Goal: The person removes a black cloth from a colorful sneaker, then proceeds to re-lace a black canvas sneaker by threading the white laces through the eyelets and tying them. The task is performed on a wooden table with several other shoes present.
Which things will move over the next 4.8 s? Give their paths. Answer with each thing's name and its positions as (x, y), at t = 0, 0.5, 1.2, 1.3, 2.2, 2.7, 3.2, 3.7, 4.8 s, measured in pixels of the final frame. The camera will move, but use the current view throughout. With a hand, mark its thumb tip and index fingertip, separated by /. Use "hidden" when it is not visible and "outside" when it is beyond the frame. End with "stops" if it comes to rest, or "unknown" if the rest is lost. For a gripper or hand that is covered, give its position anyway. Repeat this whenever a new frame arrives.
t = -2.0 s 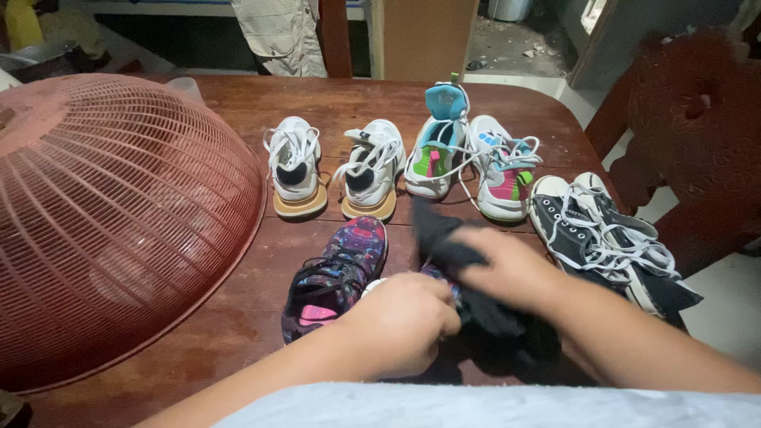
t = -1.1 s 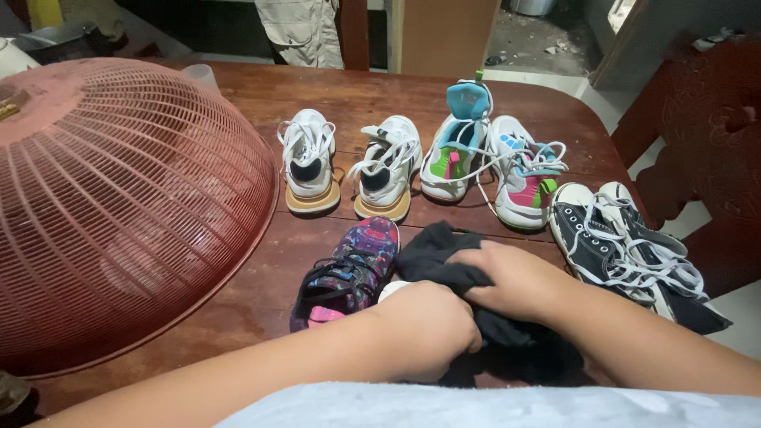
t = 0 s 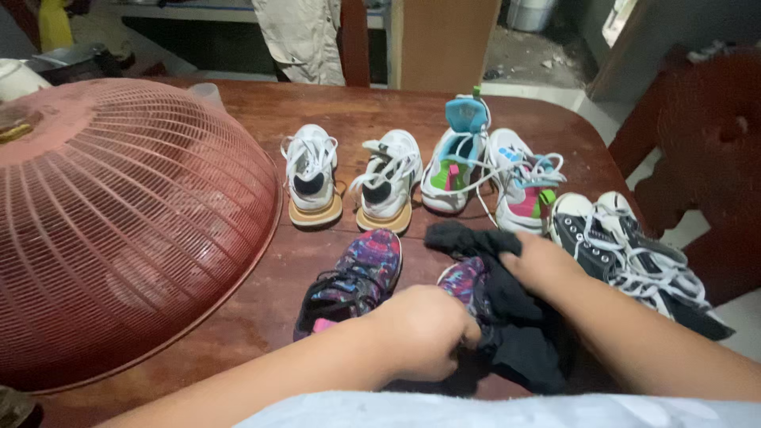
black cloth: (517, 307) (525, 291) (475, 300) (479, 308) (510, 264) (507, 238) (512, 203) (459, 174) (486, 191)
purple patterned sneaker: (464, 291) (459, 295) (434, 309) (436, 307) (434, 259) (421, 243) (451, 217) (419, 203) (433, 206)
left hand: (444, 360)/(463, 352) (456, 282)/(449, 276) (457, 261)/(444, 266) (457, 267)/(437, 267) (431, 216)/(426, 233) (392, 202)/(434, 211) (440, 184)/(467, 202) (401, 188)/(432, 220) (428, 198)/(462, 226)
right hand: (503, 260)/(511, 246) (524, 235)/(530, 223) (472, 259)/(472, 243) (471, 260)/(479, 240) (504, 224)/(514, 195) (518, 205)/(531, 189) (487, 227)/(506, 183) (472, 205)/(484, 166) (486, 233)/(480, 177)

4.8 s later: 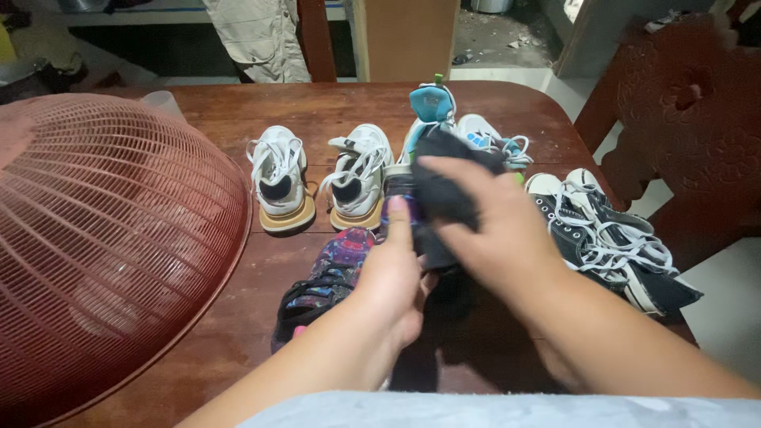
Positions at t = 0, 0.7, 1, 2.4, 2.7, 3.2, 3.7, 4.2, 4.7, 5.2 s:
black cloth: (449, 190) (473, 277) (528, 200) (479, 288) (474, 334) (456, 330) (419, 297) (498, 263) (495, 289) (479, 284)
purple patterned sneaker: (402, 208) (416, 213) (451, 218) (371, 281) (371, 302) (379, 321) (369, 340) (454, 310) (455, 310) (450, 314)
left hand: (394, 201)/(433, 225) (398, 199)/(428, 226) (427, 172)/(446, 191) (372, 223)/(375, 238) (366, 258)/(372, 248) (373, 289)/(371, 273) (372, 328)/(375, 289) (451, 395)/(468, 381) (451, 395)/(462, 384) (449, 382)/(463, 373)
right hand: (454, 231)/(443, 177) (478, 257)/(474, 215) (534, 193)/(525, 157) (459, 246)/(457, 224) (456, 312)/(446, 287) (440, 327)/(433, 287) (431, 330)/(425, 290) (494, 219)/(500, 197) (477, 256)/(476, 230) (464, 256)/(467, 225)

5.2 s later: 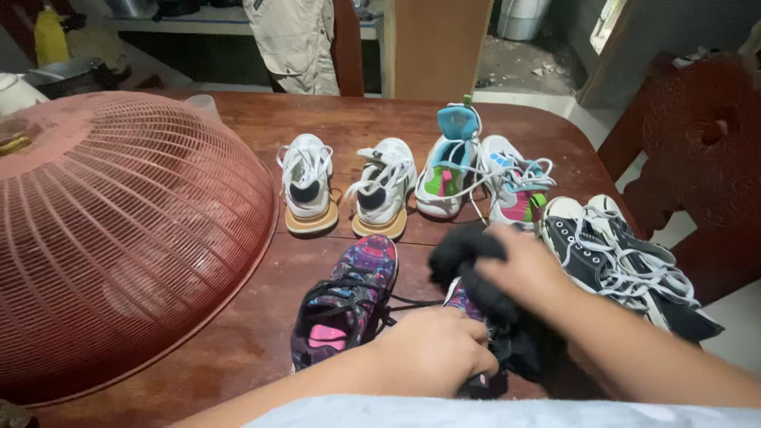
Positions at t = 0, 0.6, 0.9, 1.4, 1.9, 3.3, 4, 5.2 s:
black cloth: (499, 297) (502, 308) (517, 308) (510, 311) (528, 305) (426, 332) (492, 336) (534, 314)
purple patterned sneaker: (473, 321) (458, 343) (451, 301) (467, 291) (476, 270) (267, 255) (284, 285) (228, 349)
left hand: (470, 387)/(483, 379) (447, 374)/(433, 353) (446, 281)/(433, 280) (465, 265)/(449, 270) (477, 237)/(461, 241) (240, 258)/(211, 268) (299, 316)/(260, 279) (494, 330)/(464, 258)
right hand: (486, 268)/(490, 239) (498, 298)/(509, 271) (513, 269)/(533, 261) (498, 263)/(500, 254) (506, 249)/(506, 239) (455, 303)/(462, 284) (498, 310)/(503, 293) (497, 274)/(483, 260)

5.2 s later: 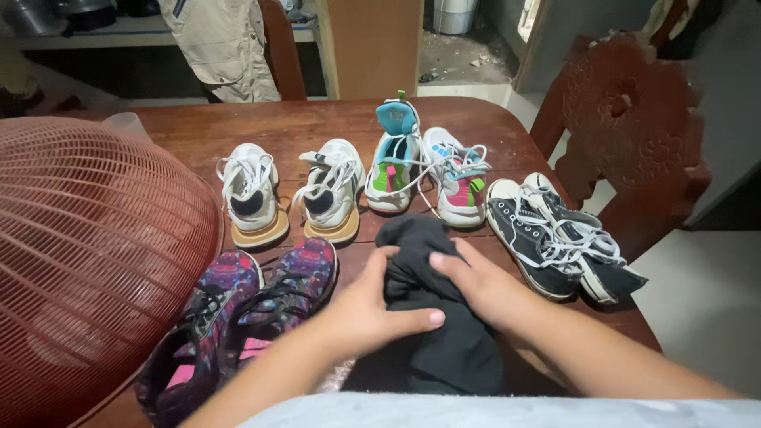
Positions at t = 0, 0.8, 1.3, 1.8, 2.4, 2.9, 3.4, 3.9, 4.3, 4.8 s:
black cloth: (434, 303) (252, 305) (217, 304) stops
black canvas sneaker: (529, 238) (518, 240) (451, 285) (373, 307) (388, 311) (375, 311) (366, 317) stops
black canvas sneaker: (583, 240) (570, 230) (498, 294) (425, 314) (458, 309) (460, 314) (439, 301) (461, 309) stops
white shoelace: (541, 232) (528, 225) (450, 262) (380, 300) (401, 319) (486, 261) (367, 275) (350, 264) (353, 273) (372, 280)
left hand: (436, 320)/(404, 254) (232, 278)/(210, 246) (356, 296)/(344, 258) (392, 343)/(358, 298) (372, 329)/(358, 297) (351, 312)/(336, 285) (359, 260)/(357, 258) (307, 221)/(327, 229) (324, 236)/(334, 241) (369, 264)/(359, 256)
right hand: (438, 264)/(426, 252) (528, 274)/(544, 258) (444, 302)/(454, 296) (429, 301)/(430, 280) (491, 304)/(482, 267) (625, 193)/(611, 186) (409, 319)/(408, 283) (482, 249)/(482, 254) (473, 296)/(497, 279) (474, 291)/(485, 284)

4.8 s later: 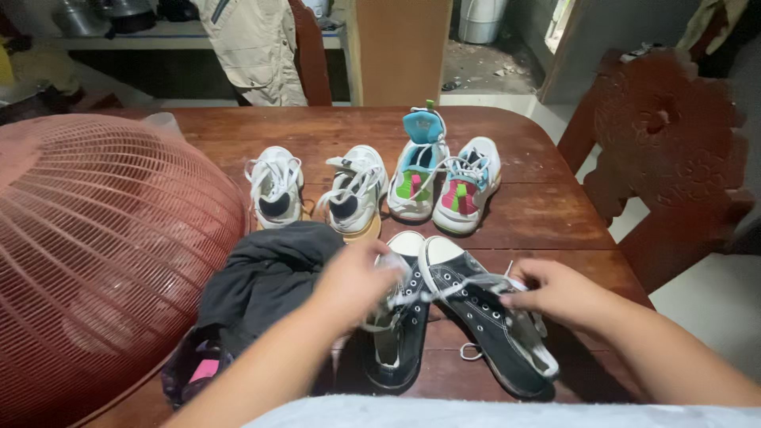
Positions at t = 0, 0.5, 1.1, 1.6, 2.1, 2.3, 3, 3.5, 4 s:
black canvas sneaker: (487, 315) (485, 316) (560, 300) (574, 298) stops
white shoelace: (398, 285) (384, 230) (343, 231) (409, 187) (445, 235) (435, 252) (404, 267) (449, 232) (353, 263)
left hand: (396, 270)/(386, 261) (337, 208)/(348, 216) (242, 199)/(259, 201) (394, 169)/(397, 156) (374, 240)/(371, 204) (445, 301)/(442, 277) (408, 236)/(411, 234) (362, 245)/(360, 263) (312, 240)/(298, 261)
right hand: (499, 303)/(510, 296) (481, 331)/(481, 264) (594, 287)/(598, 273) (428, 278)/(422, 253) (465, 234)/(464, 254) (433, 233)/(433, 257) (428, 250)/(421, 242) (565, 214)/(563, 233) (575, 253)/(583, 263)

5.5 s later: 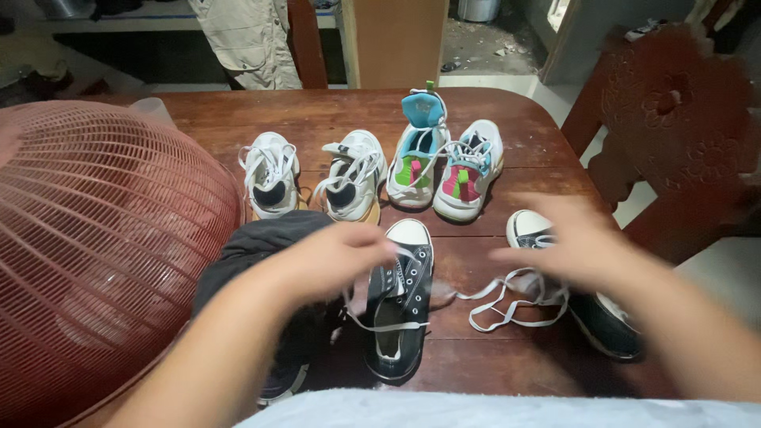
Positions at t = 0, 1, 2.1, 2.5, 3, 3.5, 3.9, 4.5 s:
black canvas sneaker: (398, 303) (398, 303) (398, 303) (409, 294) (408, 287) (405, 288) (407, 287) (418, 291)
white shoelace: (386, 291) (503, 311) (493, 314) (488, 308) (470, 303) (463, 304) (474, 301) (405, 211)
left hand: (390, 253)/(389, 266) (445, 274)/(433, 245) (427, 264)/(418, 262) (435, 279)/(406, 252) (424, 258)/(415, 254) (424, 263)/(413, 257) (423, 244)/(419, 251) (371, 183)/(366, 186)
right hand: (505, 258)/(518, 204) (495, 274)/(504, 275) (439, 254)/(442, 276) (456, 251)/(456, 261) (436, 246)/(437, 246) (432, 253)/(433, 243) (435, 252)/(436, 234) (444, 250)/(448, 258)

